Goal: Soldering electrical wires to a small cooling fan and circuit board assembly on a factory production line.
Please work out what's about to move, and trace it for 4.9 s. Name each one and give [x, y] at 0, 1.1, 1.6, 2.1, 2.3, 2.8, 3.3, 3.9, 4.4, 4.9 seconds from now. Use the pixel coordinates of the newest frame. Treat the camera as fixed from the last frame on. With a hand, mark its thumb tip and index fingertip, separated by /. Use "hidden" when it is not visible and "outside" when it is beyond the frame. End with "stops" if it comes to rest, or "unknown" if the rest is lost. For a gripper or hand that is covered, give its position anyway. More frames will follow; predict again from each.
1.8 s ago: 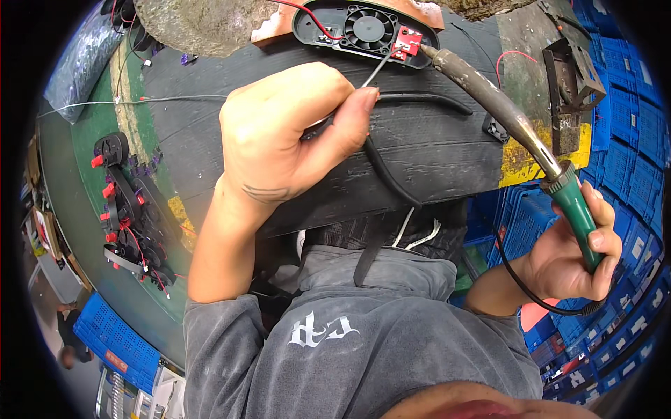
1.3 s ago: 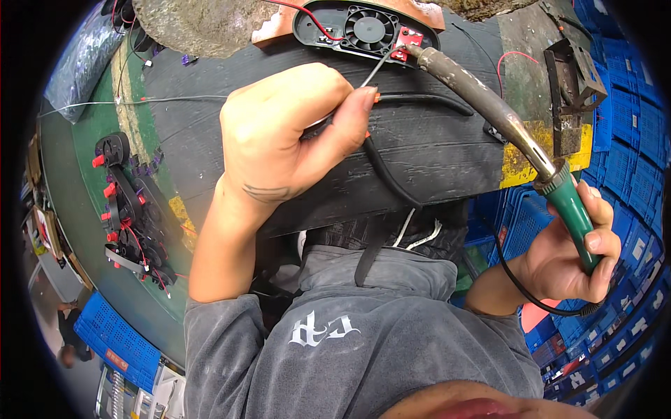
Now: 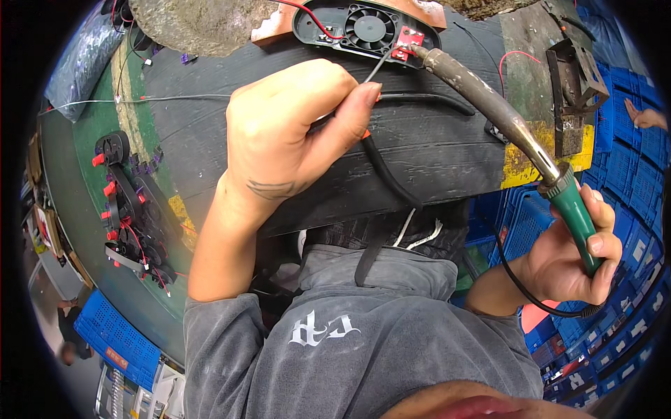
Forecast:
green-handled soldering iron: [538, 157] [539, 154] [539, 148] [540, 142] [540, 140] [537, 137] [543, 141] [579, 202] [573, 294] [577, 270]
solder wire: [201, 96] [203, 96] [204, 92] [207, 91] [200, 97] [188, 111] [185, 111] [169, 207] stops
black fan and circuit board assembly: [367, 30] [367, 30] [367, 30] [367, 30] [367, 30] [367, 30] [367, 30] [414, 38] [439, 64] [151, 383]
left hand: [373, 93]/[350, 107] [380, 93]/[362, 101] [383, 90]/[360, 98] [381, 89]/[358, 98] [376, 87]/[355, 96] [377, 83]/[355, 95] [372, 92]/[351, 103] [363, 37]/outside [377, 89]/[413, 21] [157, 317]/[96, 287]
right hand: [610, 275]/[592, 243] [613, 268]/[593, 241] [617, 261]/[595, 236] [622, 250]/[601, 223] [622, 243]/[602, 220] [612, 225]/[592, 200] [615, 234]/[598, 209] [601, 285]/[596, 270] [567, 341]/[564, 326] [578, 318]/[575, 309]

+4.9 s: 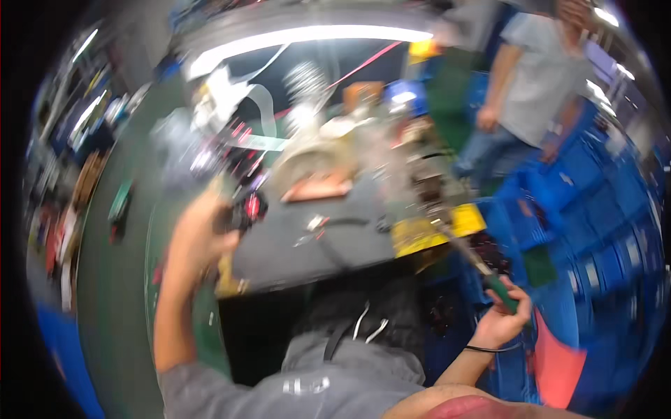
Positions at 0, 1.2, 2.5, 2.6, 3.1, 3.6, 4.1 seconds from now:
green-handled soldering iron: [480, 266] [468, 259] [461, 252] [464, 251] [461, 260] [457, 259] [449, 254]
black fan and circuit board assembly: [241, 213] [245, 159] [245, 164] [245, 164] hidden hidden hidden
black fan and circuit board assembly: hidden hidden [156, 206] [179, 197] [322, 196] stops
left hand: [231, 235]/[226, 207] [248, 167]/[236, 152] [155, 221]/[148, 197] [175, 212]/[166, 186] [316, 206]/[310, 188] [321, 209]/[312, 191] [316, 207]/[307, 188]
right hand: [526, 297]/[512, 292] [513, 279]/[498, 274] [505, 270]/[491, 265] [506, 272]/[493, 266] [510, 282]/[494, 276] [507, 278]/[490, 271] [502, 271]/[484, 264]

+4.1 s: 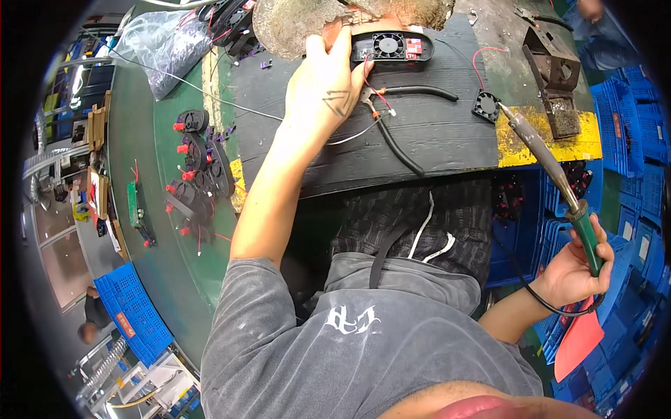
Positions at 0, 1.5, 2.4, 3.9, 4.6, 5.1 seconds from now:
green-handled soldering iron: [564, 191] [542, 122] [535, 128] [496, 93] [496, 92] [501, 94]
solder wire: [243, 107] [255, 68] [251, 77] [258, 83] stops
black fan and circuit board assembly: [387, 46] [388, 44] [370, 45] [363, 44] stops
left hand: [368, 66]/[348, 36] [387, 54]/[387, 22] [372, 35]/[365, 27] [365, 57]/[362, 56] [367, 58]/[363, 58] [366, 56]/[363, 53]
right hand: [609, 263]/[600, 243] [611, 203]/[590, 171] [608, 211]/[588, 179] [591, 153]/[556, 128] [588, 152]/[555, 128] [593, 158]/[560, 132]

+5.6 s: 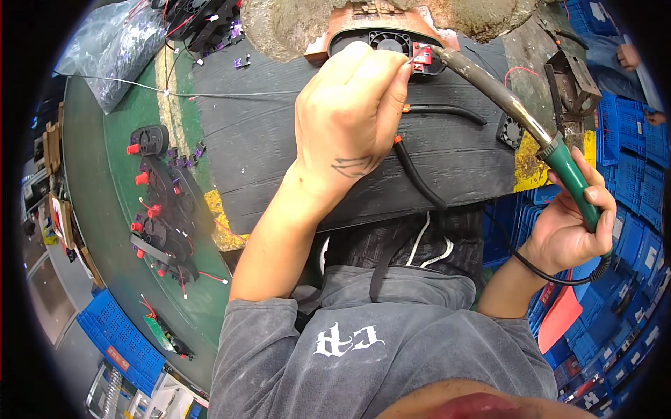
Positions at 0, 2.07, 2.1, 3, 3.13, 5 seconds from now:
solder wire: [237, 93] [235, 97] [234, 98] [239, 97] [237, 98] [227, 108]
left hand: [402, 71]/[397, 68] [399, 78]/[389, 82] [400, 78]/[390, 83] [403, 75]/[398, 77] [397, 73]/[396, 74] [396, 77]/[382, 90]

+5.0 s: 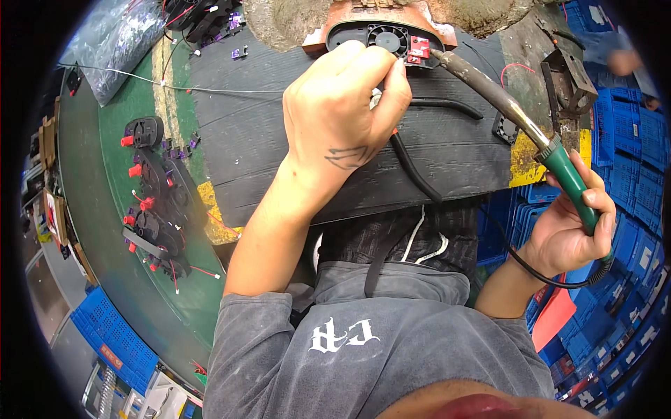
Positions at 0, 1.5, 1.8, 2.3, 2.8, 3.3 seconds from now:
solder wire: [231, 91] [237, 87] stops

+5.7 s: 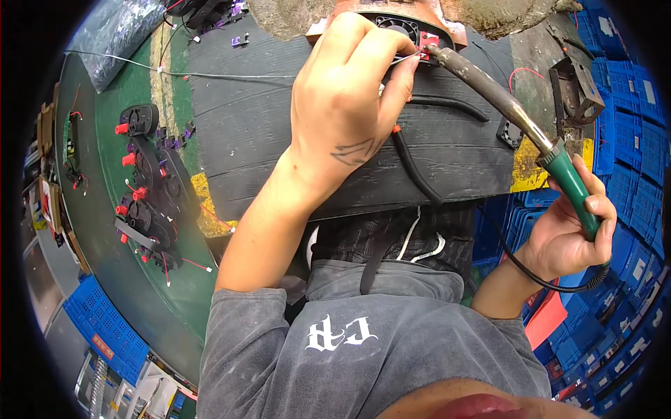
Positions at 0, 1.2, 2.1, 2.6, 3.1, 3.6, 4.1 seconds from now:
green-handled soldering iron: hidden [534, 133] [539, 134] [511, 129] [519, 125] [517, 118] [514, 114]
solder wire: [235, 76] [233, 77] [138, 100] stops
black fan and circuit board assembly: [397, 27] [397, 27] [410, 46] [421, 51] [387, 31] [327, 111] [136, 15]
left hand: [414, 58]/[415, 49] [414, 56]/[417, 46] [352, 38]/[358, 21] [367, 76]/[379, 34] [364, 54]/[374, 2] [307, 146]/[280, 82] [135, 43]/[119, 29]

